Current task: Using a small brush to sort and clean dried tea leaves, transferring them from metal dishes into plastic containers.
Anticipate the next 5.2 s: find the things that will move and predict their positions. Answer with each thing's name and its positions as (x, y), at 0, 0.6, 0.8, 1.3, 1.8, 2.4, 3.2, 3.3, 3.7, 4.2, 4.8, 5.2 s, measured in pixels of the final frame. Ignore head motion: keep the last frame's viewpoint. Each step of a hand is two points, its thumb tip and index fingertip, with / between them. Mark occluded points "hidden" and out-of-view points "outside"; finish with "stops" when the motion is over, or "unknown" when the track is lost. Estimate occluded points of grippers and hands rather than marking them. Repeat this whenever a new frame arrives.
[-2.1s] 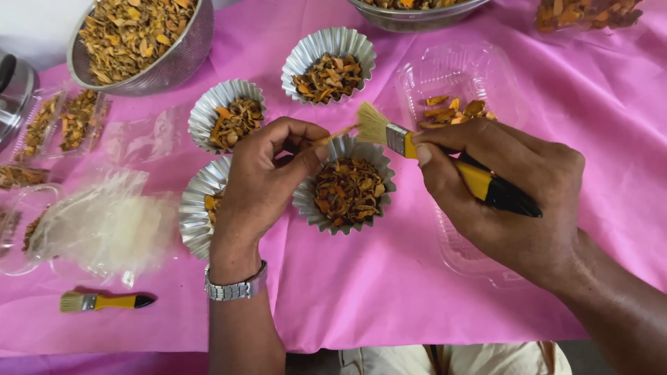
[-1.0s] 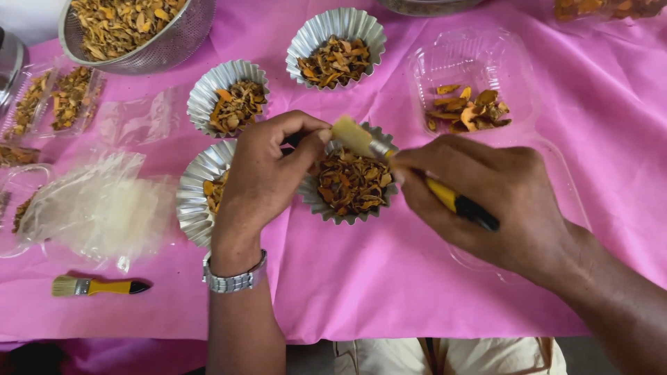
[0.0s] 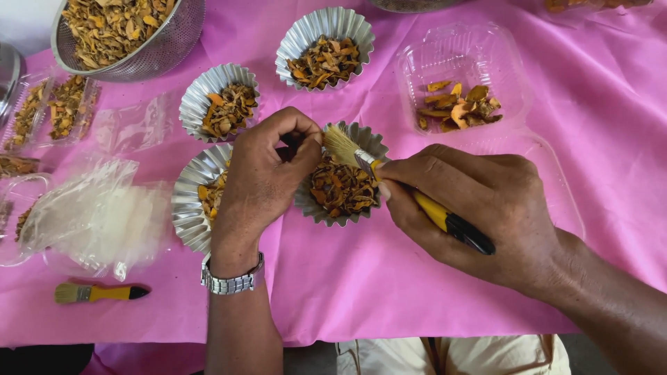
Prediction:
small brush with yellow and black handle: (407, 190) (433, 162) (479, 105) (545, 47) (506, 74) (493, 86) (449, 151) (429, 163) (454, 145) (557, 49) (524, 76) (438, 152)
long orange dried leaf piece: (324, 131) (330, 132) (333, 127) (431, 94) hidden hidden hidden hidden hidden hidden hidden hidden
left hand: (320, 141)/(320, 151) (309, 141)/(323, 133) (311, 141)/(325, 125) (400, 104)/(411, 98) (333, 173)/(335, 180) (325, 204)/(320, 208) (327, 148)/(331, 145) (327, 136)/(333, 135) (335, 120)/(337, 120) (407, 99)/(413, 111) (326, 184)/(333, 198) (329, 170)/(340, 157)
right hand: (388, 182)/(386, 173) (413, 152)/(413, 147) (462, 95)/(461, 88) (538, 36)/(538, 31) (493, 60)/(494, 58) (480, 76)/(480, 77) (427, 146)/(419, 136) (414, 156)/(409, 151) (438, 135)/(430, 134) (562, 30)/(548, 30) (514, 57)/(510, 56) (419, 147)/(408, 138)

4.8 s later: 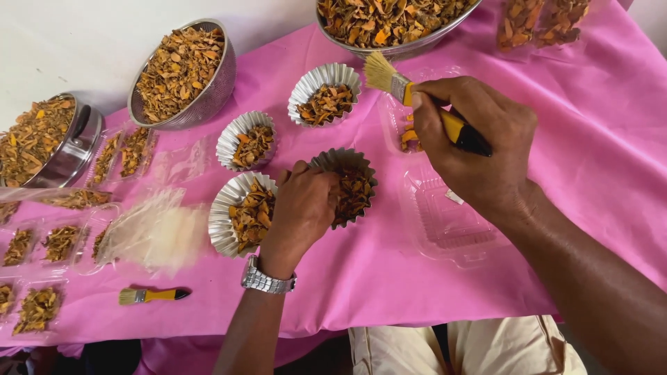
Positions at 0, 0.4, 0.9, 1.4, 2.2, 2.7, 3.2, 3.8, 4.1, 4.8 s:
small brush with yellow and black handle: (429, 108) (383, 162) (373, 171) (374, 172) (444, 91) (421, 110) (376, 174) (371, 173) (380, 163) (451, 86)
left hand: (326, 198)/(331, 209) (322, 184)/(332, 174) (320, 176)/(318, 165) (321, 178)/(321, 166) (340, 169)/(347, 184) (334, 191)/(336, 197) (297, 153)/(302, 160) (304, 152)/(307, 157) (318, 154)/(321, 154) (358, 144)/(366, 143)
right hand: (420, 97)/(419, 97) (368, 159)/(363, 154) (363, 170)/(358, 163) (365, 167)/(362, 163) (441, 81)/(437, 81) (411, 105)/(408, 103) (361, 171)/(357, 166) (365, 172)/(361, 169) (372, 158)/(367, 156) (450, 77)/(444, 84)

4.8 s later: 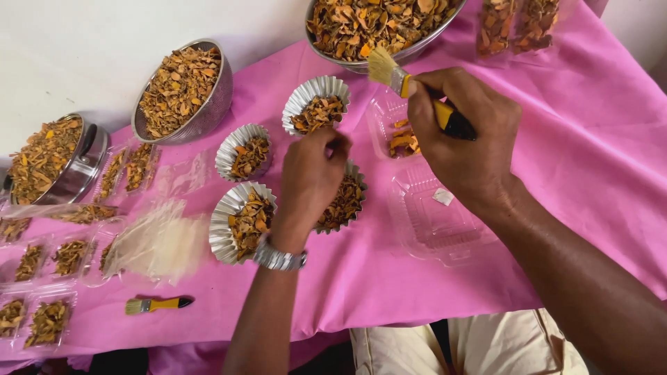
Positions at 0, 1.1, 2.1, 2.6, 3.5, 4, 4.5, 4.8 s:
small brush with yellow and black handle: (423, 96) (401, 119) (359, 180) (414, 112) (408, 114) (401, 122) (379, 149) (371, 168)
left hand: (347, 151)/(354, 150) (334, 204)/(340, 210) (298, 170)/(297, 165) (332, 150)/(340, 149) (336, 198)/(341, 199) (338, 196)/(345, 189) (326, 197)/(336, 191) (318, 187)/(328, 181)
right hand: (422, 88)/(417, 94) (393, 109)/(391, 114) (351, 174)/(348, 180) (406, 104)/(397, 108) (404, 102)/(402, 110) (396, 115)/(392, 118) (372, 143)/(371, 143) (356, 160)/(354, 160)

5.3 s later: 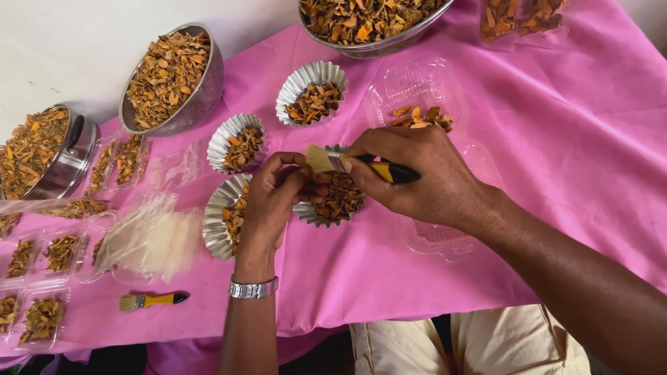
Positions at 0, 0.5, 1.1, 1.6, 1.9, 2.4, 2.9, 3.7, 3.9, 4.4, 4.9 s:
small brush with yellow and black handle: (363, 166) (360, 170) (366, 164) (359, 175) (362, 167) (364, 170) (357, 178) (362, 170) (409, 108) (430, 89) (409, 107)
left hand: (308, 171)/(312, 162) (314, 170)/(318, 162) (320, 166)/(320, 160) (317, 168)/(318, 161) (316, 165)/(318, 156) (314, 165)/(314, 159) (306, 164)/(308, 160) (304, 165)/(307, 157) (338, 150)/(335, 144) (391, 114)/(402, 123) (344, 184)/(353, 180)
right hand: (349, 164)/(348, 160) (353, 166)/(350, 166) (356, 162)/(353, 161) (354, 174)/(349, 173) (351, 167)/(346, 162) (352, 168)/(349, 166) (354, 178)/(351, 182) (360, 163)/(356, 166) (401, 100)/(393, 102) (424, 74)/(423, 84) (404, 93)/(403, 98)

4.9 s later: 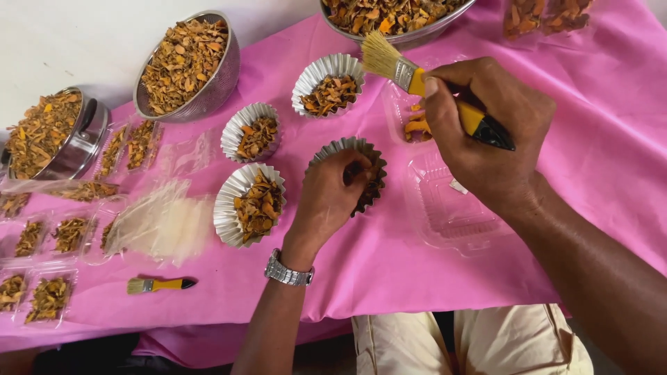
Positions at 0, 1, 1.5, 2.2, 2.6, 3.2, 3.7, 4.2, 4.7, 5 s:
small brush with yellow and black handle: (440, 95) (381, 158) (384, 160) (389, 151) (397, 146) (451, 87) (428, 105) (429, 105) (428, 107) (425, 110)
small dried leaf piece: hidden (330, 148) (319, 152) (325, 144) (328, 140) (419, 105) hidden hidden hidden hidden
left hand: (360, 176)/(370, 171) (324, 150)/(322, 144) (321, 151)/(319, 149) (318, 153)/(314, 145) (324, 143)/(322, 138) (405, 108)/(416, 110) (329, 177)/(333, 175) (330, 189)/(345, 193) (333, 193)/(343, 193) (333, 197)/(346, 187)
right hand: (437, 80)/(434, 86) (371, 155)/(371, 156) (373, 156)/(371, 156) (382, 143)/(377, 150) (388, 135)/(386, 144) (448, 68)/(443, 84) (419, 93)/(418, 102) (418, 94)/(417, 102) stops

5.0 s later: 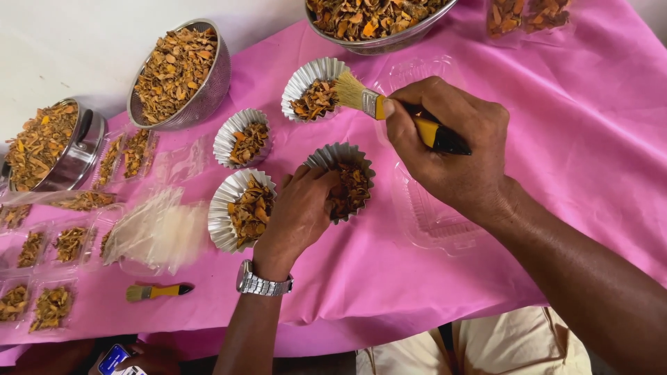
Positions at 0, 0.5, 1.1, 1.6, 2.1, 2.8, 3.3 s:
small brush with yellow and black handle: (402, 116) (400, 121) (364, 176) (361, 177) (364, 164) (362, 169) (367, 155)
small dried leaf piece: hidden hidden hidden hidden (318, 171) (310, 157) (308, 156)
left hand: (324, 200)/(337, 190) (322, 187)/(331, 185) (314, 178)/(328, 176) (309, 175)/(317, 170) (312, 175)/(319, 171) (307, 164)/(308, 158) (304, 163)/(301, 160)
right hand: (391, 104)/(393, 112) (385, 111)/(389, 117) (350, 173)/(346, 167) (348, 172)/(343, 162) (352, 160)/(353, 158) (345, 165)/(347, 162) (351, 157)/(352, 156)

